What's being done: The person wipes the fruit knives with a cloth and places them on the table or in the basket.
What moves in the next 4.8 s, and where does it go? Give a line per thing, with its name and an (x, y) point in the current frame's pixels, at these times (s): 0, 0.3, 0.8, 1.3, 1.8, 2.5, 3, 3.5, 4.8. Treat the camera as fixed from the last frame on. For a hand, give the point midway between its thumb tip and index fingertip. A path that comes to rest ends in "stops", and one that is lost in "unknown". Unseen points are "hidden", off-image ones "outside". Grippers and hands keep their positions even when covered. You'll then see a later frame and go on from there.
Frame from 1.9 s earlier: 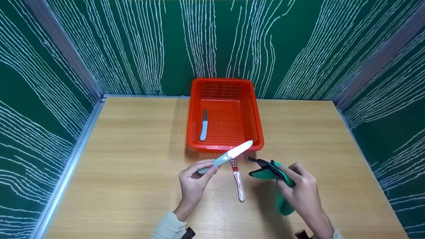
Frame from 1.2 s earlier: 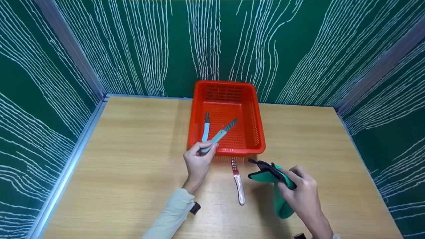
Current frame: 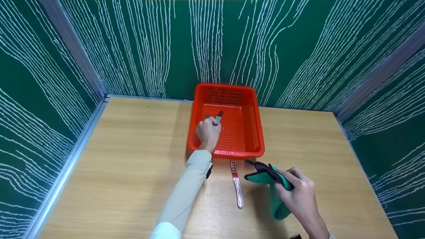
green-handled fruit knife: (217, 120) (219, 124) (219, 123) (221, 123) (221, 125) (222, 129) stops
green cloth with black trim: (274, 185) (276, 185) (279, 185) (280, 186) (278, 184) (280, 183) (280, 178) (280, 176) (283, 178)
left hand: (227, 122) (227, 126) (229, 134) (227, 136) (233, 128) (233, 128) (236, 143) (247, 173) (240, 183)
right hand: (285, 175) (287, 175) (292, 176) (293, 176) (292, 174) (296, 174) (300, 170) stops

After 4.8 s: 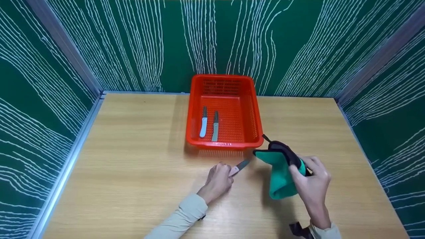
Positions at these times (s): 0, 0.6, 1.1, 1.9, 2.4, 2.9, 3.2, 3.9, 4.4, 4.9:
pink-handled fruit knife: (233, 171) (236, 171) (242, 171) (237, 169) (240, 170) (240, 168) (240, 169) (234, 164) (236, 167) (240, 167)
green cloth with black trim: (282, 168) (283, 170) (289, 167) (269, 164) (270, 164) (286, 174) (287, 169) (264, 160) (264, 159) (268, 165)
right hand: (302, 159) (304, 161) (310, 159) (267, 170) (266, 173) (295, 162) (304, 158) (261, 170) (261, 169) (274, 167)

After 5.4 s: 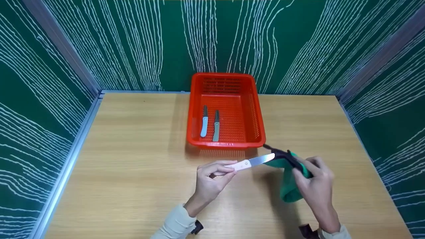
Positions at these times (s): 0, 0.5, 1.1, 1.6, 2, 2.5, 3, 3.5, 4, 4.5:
green cloth with black trim: (289, 173) (284, 164) (267, 159) (267, 163) (285, 173) (286, 179) (288, 178) (287, 165) (268, 161) (262, 167)
left hand: (243, 170) (247, 171) (248, 171) (248, 173) (243, 171) (241, 168) (236, 161) (238, 161) (240, 160) (236, 159)
right hand: (304, 160) (300, 156) (263, 169) (274, 164) (292, 160) (296, 165) (301, 163) (301, 155) (262, 166) (264, 165)

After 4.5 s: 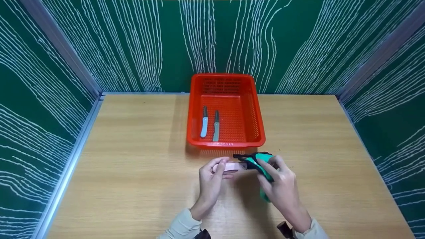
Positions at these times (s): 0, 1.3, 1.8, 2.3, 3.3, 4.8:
green cloth with black trim: (262, 167) (285, 167) (264, 166) (264, 161) (272, 170) (258, 161)
left hand: (235, 158) (226, 154) (231, 155) (232, 153) (227, 153) (230, 156)
right hand: (264, 165) (296, 157) (271, 157) (254, 166) (278, 162) (252, 169)

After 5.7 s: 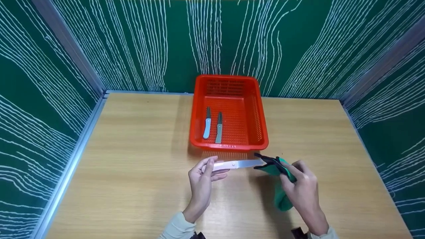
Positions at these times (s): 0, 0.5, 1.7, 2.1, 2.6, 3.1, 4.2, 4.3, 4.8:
pink-handled fruit knife: (233, 165) (233, 165) (228, 160) (221, 146) (227, 122) (233, 111) (237, 122) (236, 122) (236, 127)
green cloth with black trim: (280, 177) (274, 171) (266, 179) (267, 184) (268, 185) (270, 185) (276, 182) (277, 182) (283, 179)
left hand: (224, 157) (224, 157) (221, 154) (221, 149) (235, 132) (244, 119) (247, 138) (247, 139) (251, 133)
right hand: (290, 165) (286, 160) (273, 167) (274, 172) (275, 173) (278, 172) (284, 170) (285, 170) (297, 164)

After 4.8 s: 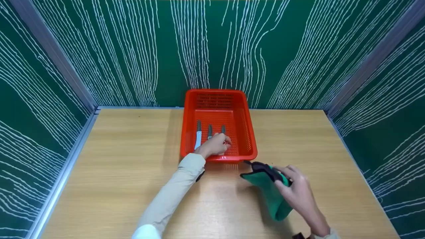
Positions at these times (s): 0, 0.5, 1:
green cloth with black trim: (271, 187) (289, 161) (280, 168)
left hand: (240, 144) (225, 145) (195, 150)
right hand: (283, 172) (303, 148) (292, 176)

